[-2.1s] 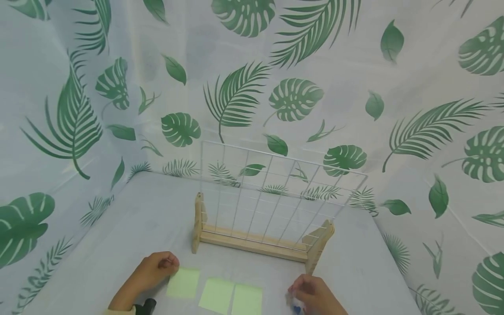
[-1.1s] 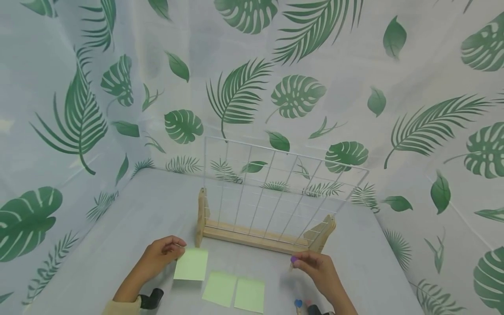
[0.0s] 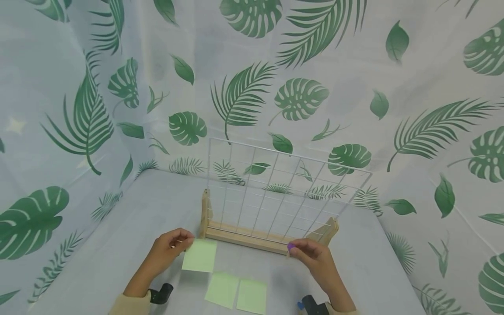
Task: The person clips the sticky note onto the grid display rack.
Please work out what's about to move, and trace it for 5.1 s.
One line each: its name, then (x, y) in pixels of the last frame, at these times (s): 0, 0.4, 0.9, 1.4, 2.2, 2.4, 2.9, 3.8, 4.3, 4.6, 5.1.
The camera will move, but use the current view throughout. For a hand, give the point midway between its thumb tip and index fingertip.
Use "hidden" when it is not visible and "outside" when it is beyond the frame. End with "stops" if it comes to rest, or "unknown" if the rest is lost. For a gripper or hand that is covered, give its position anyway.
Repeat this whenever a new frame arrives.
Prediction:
light green sticky note: (200, 255) (203, 252) (208, 248) (214, 242) (223, 228) (225, 222) (229, 213) (233, 196) (234, 188) (236, 184) (237, 180)
wooden clip with purple heart: (290, 249) (289, 244) (286, 240) (283, 233) (276, 225) (272, 220) (263, 214) (258, 197) (254, 189) (254, 182) (251, 173)
left hand: (202, 239) (206, 234) (211, 229) (217, 222) (224, 208) (226, 203) (228, 193) (232, 177) (233, 167) (234, 164) (235, 161)
right hand: (298, 247) (297, 243) (294, 238) (291, 228) (284, 222) (281, 219) (273, 212) (268, 195) (265, 187) (265, 180) (264, 171)

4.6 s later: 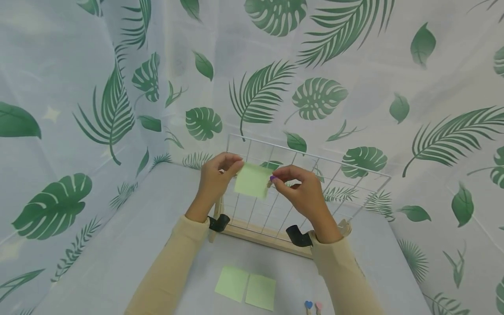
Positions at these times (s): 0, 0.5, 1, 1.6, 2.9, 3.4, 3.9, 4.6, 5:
wooden clip with purple heart: (271, 180) (269, 171) (267, 163) (259, 159) (259, 154) stops
left hand: (251, 162) (252, 159) (253, 157) (252, 155) (246, 158) (254, 169) (263, 188) (261, 209) (257, 220)
right hand: (282, 179) (282, 170) (280, 161) (269, 154) (278, 160) (287, 175) (301, 192) (314, 218) (319, 232)

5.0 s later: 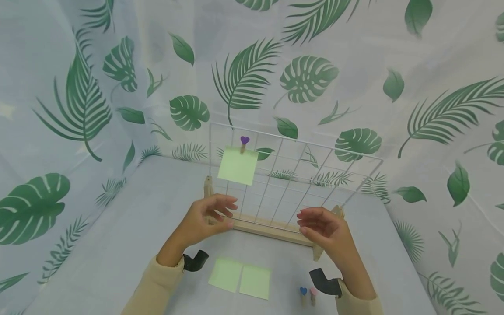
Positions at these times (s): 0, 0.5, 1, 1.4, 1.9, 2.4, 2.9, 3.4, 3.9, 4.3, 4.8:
light green sticky note: (225, 275) (225, 275) (225, 275) (225, 275) (225, 275) (225, 275) (225, 275) (226, 275) (224, 275) (227, 269) (231, 264)
wooden clip with blue heart: (303, 295) (303, 295) (303, 295) (303, 295) (303, 295) (303, 295) (303, 295) (303, 295) (306, 283) (313, 270) (313, 264)
left hand: (244, 212) (240, 222) (237, 232) (233, 237) (231, 246) (229, 251) (229, 255) (228, 259) (229, 257) (229, 253) (232, 249)
right hand: (309, 222) (315, 236) (316, 246) (318, 254) (317, 263) (316, 272) (313, 282) (311, 289) (318, 281) (321, 266) (320, 260)

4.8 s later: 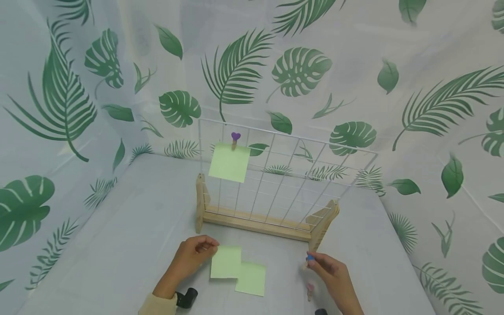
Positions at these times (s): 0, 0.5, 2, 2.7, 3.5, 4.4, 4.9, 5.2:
light green sticky note: (226, 262) (226, 256) (236, 243) (244, 235) (252, 221) (262, 205) (268, 195) (271, 191)
wooden clip with blue heart: (309, 260) (311, 257) (315, 239) (311, 232) (307, 219) (308, 205) (304, 197) (304, 192)
left hand: (226, 247) (226, 240) (235, 224) (242, 216) (250, 202) (258, 184) (265, 175) (268, 171)
right hand: (315, 256) (318, 252) (322, 235) (318, 229) (314, 216) (315, 204) (311, 196) (311, 189)

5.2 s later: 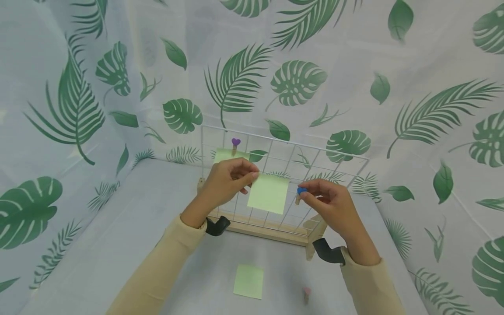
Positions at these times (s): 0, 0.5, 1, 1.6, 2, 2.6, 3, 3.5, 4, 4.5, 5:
light green sticky note: (269, 193) (272, 187) (273, 180) (272, 175) stops
wooden clip with blue heart: (300, 194) (297, 183) (295, 174) (291, 163) (284, 159) (281, 156) stops
left hand: (266, 175) (271, 168) (271, 162) (270, 159) (271, 157) (272, 156) (266, 158) (267, 167) (268, 187) (265, 204) (262, 217)
right hand: (307, 192) (306, 181) (304, 172) (304, 162) (297, 155) (292, 152) (301, 156) (300, 171) (305, 188) (309, 208) (314, 224)

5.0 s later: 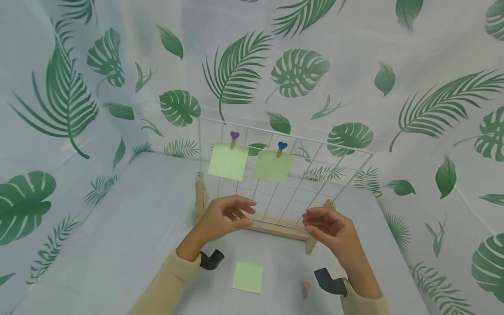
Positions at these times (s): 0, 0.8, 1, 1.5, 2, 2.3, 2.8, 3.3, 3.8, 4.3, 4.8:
light green sticky note: (247, 277) (247, 277) (247, 277) (247, 277) (247, 277) (247, 277) (248, 276) (248, 279) (249, 277) (254, 268) (257, 259)
wooden clip with pink heart: (306, 289) (306, 289) (306, 289) (306, 289) (306, 289) (306, 289) (306, 289) (309, 284) (312, 270) (313, 261) (316, 252)
left hand: (262, 213) (258, 234) (257, 240) (254, 251) (251, 255) (251, 258) (250, 262) (250, 261) (250, 260) (254, 254) (258, 243)
right hand: (314, 221) (318, 245) (319, 251) (318, 263) (317, 275) (315, 276) (312, 282) (313, 280) (317, 267) (319, 256) (322, 247)

